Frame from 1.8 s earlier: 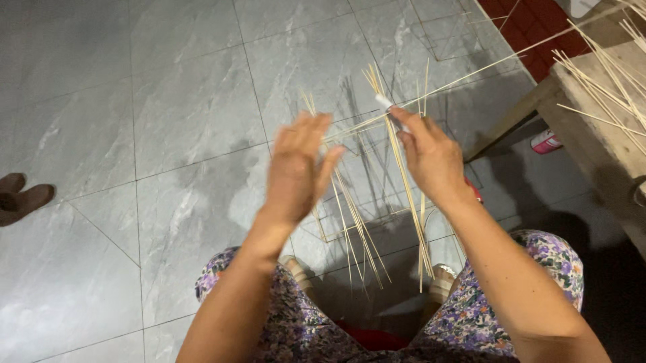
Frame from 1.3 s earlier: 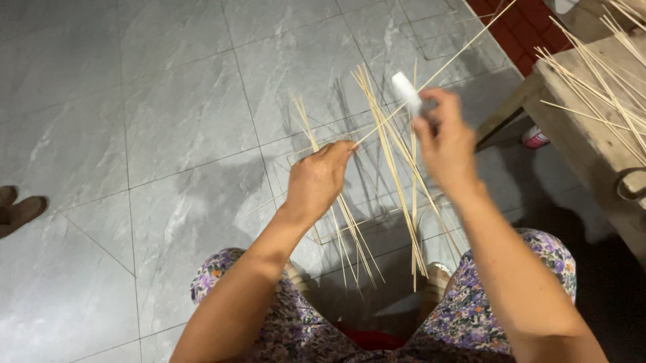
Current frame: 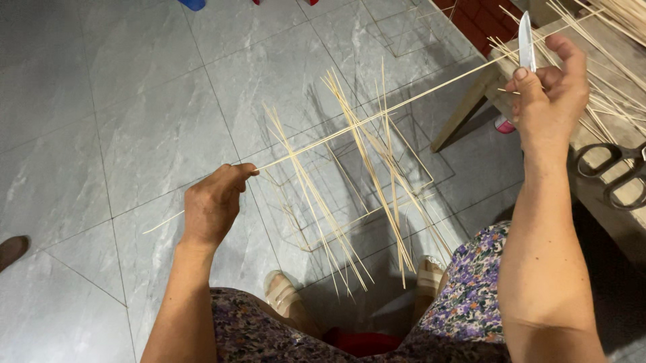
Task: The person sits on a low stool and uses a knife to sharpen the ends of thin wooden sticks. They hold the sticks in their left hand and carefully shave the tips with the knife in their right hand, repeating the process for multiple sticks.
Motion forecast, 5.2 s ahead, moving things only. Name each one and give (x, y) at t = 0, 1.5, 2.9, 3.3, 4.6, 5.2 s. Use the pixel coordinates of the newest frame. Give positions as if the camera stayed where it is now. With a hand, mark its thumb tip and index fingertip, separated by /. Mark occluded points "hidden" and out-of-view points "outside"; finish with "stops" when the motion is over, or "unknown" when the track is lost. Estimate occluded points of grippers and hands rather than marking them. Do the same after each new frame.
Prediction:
black-handled knife: (529, 86) (385, 173) (453, 117) hidden (416, 171) (425, 141)
thin wooden stick: (378, 115) (314, 108) (299, 207) (296, 179) hidden hidden
thin wooden stick: hidden hidden hidden hidden (410, 182) (401, 109)
thin split wooden strip: hidden (318, 93) (429, 89) hidden hidden hidden
left hand: (234, 176)/(251, 170) (305, 156)/(308, 154) (328, 233)/(323, 241) (332, 206)/(325, 203) (302, 151)/(300, 148) (335, 159)/(338, 139)
right hand: (523, 73)/(549, 44) (359, 133)/(353, 128) (432, 91)/(434, 93) outside (410, 172)/(417, 170) (406, 120)/(403, 120)

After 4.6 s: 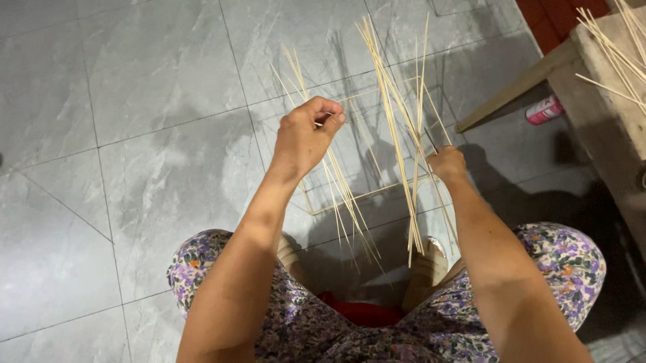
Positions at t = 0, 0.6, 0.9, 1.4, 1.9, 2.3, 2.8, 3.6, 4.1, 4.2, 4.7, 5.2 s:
black-handled knife: (438, 156) (467, 126) (470, 114) (459, 112) (441, 123) (436, 161) (432, 169) (431, 171) (434, 171) (434, 170) (436, 166) (432, 162)
thin wooden stick: (429, 166) (449, 85) (448, 127) (448, 173) (404, 93) (390, 102) (401, 107) (400, 110) (402, 109) (402, 109) (406, 105) (404, 104)
left hand: (342, 116)/(339, 112) (379, 132)/(389, 110) (438, 216)/(481, 208) (470, 273)/(514, 284) (396, 117)/(404, 81) (404, 111)/(401, 83) (405, 117)/(405, 91) (405, 119)/(402, 94) (403, 118)/(400, 99) (404, 119)/(400, 100) (406, 119)/(403, 103) (405, 112)/(405, 107)
right hand: (432, 156)/(438, 154) (452, 99)/(448, 99) (451, 98)/(444, 96) (446, 81)/(443, 73) (446, 70)/(414, 73) (446, 136)/(423, 87) (435, 144)/(419, 101) (431, 142)/(416, 103) (430, 141)/(414, 108) (429, 140)/(414, 107) (434, 130)/(420, 101) (431, 128)/(416, 99)

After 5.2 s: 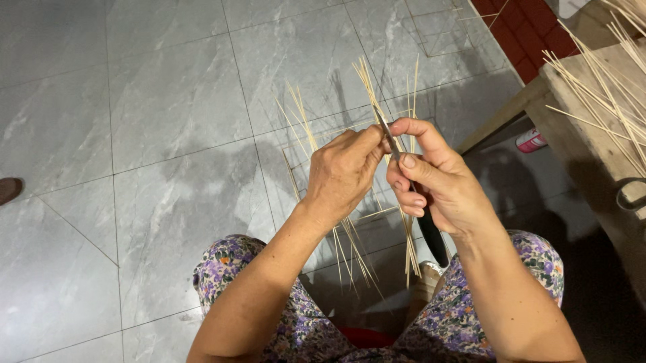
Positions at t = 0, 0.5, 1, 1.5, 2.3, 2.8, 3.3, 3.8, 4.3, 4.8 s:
black-handled knife: (410, 185) (418, 185) (420, 175) (461, 144) (449, 134) (571, 122) (550, 132) (505, 147) (421, 165) (424, 199)
thin wooden stick: (385, 136) (389, 136) (389, 142) (432, 108) (423, 110) (397, 131) (235, 128) (301, 200) (312, 187) hidden
left hand: (386, 143)/(386, 138) (380, 141)/(377, 119) (381, 157)/(376, 150) (241, 122)/(257, 97) (352, 172)/(356, 172) (274, 180)/(281, 181) (245, 149)/(258, 152) (315, 224)/(314, 219) (328, 222)/(317, 221) (351, 186)/(346, 185)
right hand: (406, 156)/(394, 132) (412, 158)/(401, 132) (405, 146)/(401, 122) (437, 130)/(442, 105) (436, 128)/(459, 95) (569, 112)/(613, 83) (560, 114)/(562, 101) (504, 117)/(507, 105) (406, 162)/(415, 163) (416, 194)/(424, 193)

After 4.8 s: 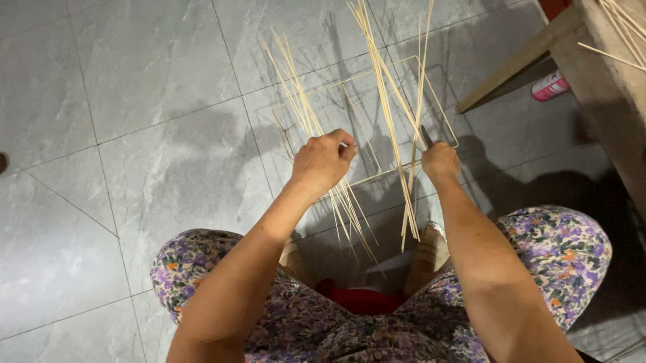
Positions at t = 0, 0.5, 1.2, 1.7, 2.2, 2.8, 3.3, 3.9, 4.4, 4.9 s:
black-handled knife: (436, 156) (438, 153) (437, 166) (445, 132) (434, 125) (446, 119) (443, 125) (444, 136) (432, 150) (430, 152)
thin wooden stick: (412, 121) (412, 122) (410, 125) (422, 130) hidden (365, 91) (331, 9) (408, 78) (409, 87) (404, 90)
left hand: (355, 149)/(350, 147) (354, 138)/(349, 135) (361, 143)/(355, 139) (394, 178)/(439, 159) (443, 192)/(478, 187) (402, 105)/(431, 83) (397, 100)/(414, 87) (396, 84)/(411, 48) (396, 93)/(409, 57) (394, 96)/(407, 64)
right hand: (427, 151)/(436, 149) (425, 147)/(431, 145) (418, 145)/(422, 143) (425, 105)/(426, 105) (408, 88)/(400, 98) (462, 72)/(428, 58) (461, 76)/(430, 54) (467, 89)/(438, 52) (446, 108)/(427, 64) (438, 111)/(426, 71)

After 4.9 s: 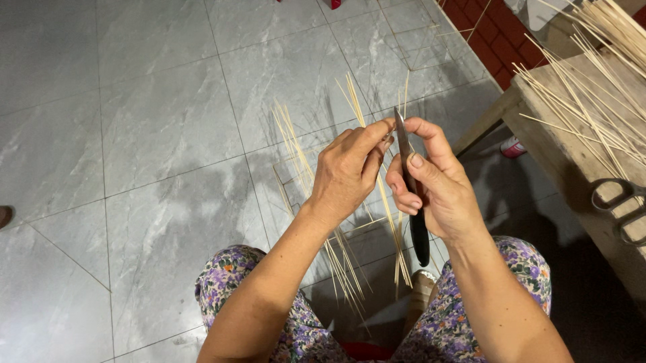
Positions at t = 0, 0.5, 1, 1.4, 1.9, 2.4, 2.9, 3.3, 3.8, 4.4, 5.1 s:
black-handled knife: (411, 186) (412, 186) (412, 187) (408, 187) (408, 186) (403, 185) (403, 186) (406, 184) (400, 186) stops
thin wooden stick: (391, 133) (392, 134) (392, 136) (389, 138) (389, 138) (387, 136) (385, 137) (388, 135) (379, 138) (385, 148) (374, 135)
left hand: (381, 145)/(390, 122) (379, 145)/(393, 124) (379, 145)/(392, 130) (376, 147)/(388, 131) (375, 148)/(389, 133) (376, 149)/(386, 135) (377, 149)/(383, 138) (378, 145)/(385, 133) (378, 137)/(371, 135) (385, 148)/(377, 146) (375, 141)/(368, 139)
right hand: (414, 155)/(404, 127) (415, 154)/(406, 129) (412, 154)/(400, 129) (408, 155)/(398, 132) (408, 153)/(399, 136) (405, 153)/(395, 133) (403, 154)/(393, 134) (405, 152)/(394, 131) (399, 156)/(390, 139) (394, 157)/(387, 140) (389, 159)/(375, 134)

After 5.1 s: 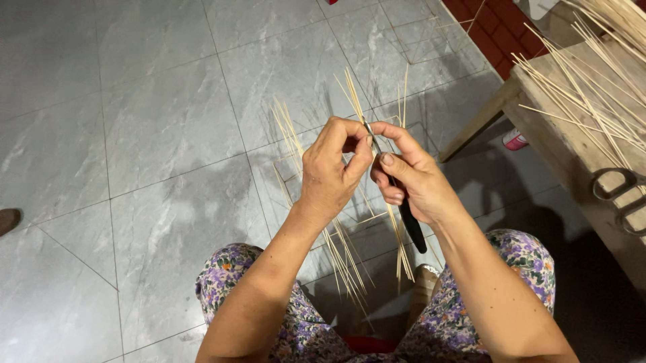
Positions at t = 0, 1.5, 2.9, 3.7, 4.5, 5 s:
black-handled knife: (392, 182) (396, 184) (459, 200) (437, 185) (396, 216) (386, 237)
thin wooden stick: (367, 131) (369, 122) (390, 123) (427, 175) (353, 134) (322, 154)
left hand: (368, 137)/(362, 135) (366, 130)/(363, 126) (386, 143)/(386, 123) (434, 232)/(447, 230) (359, 140)/(363, 128) (301, 108)/(297, 85)
right hand: (384, 154)/(370, 130) (386, 157)/(376, 122) (442, 183)/(430, 156) (426, 152)/(414, 159) (366, 194)/(365, 198) (356, 223)/(358, 224)

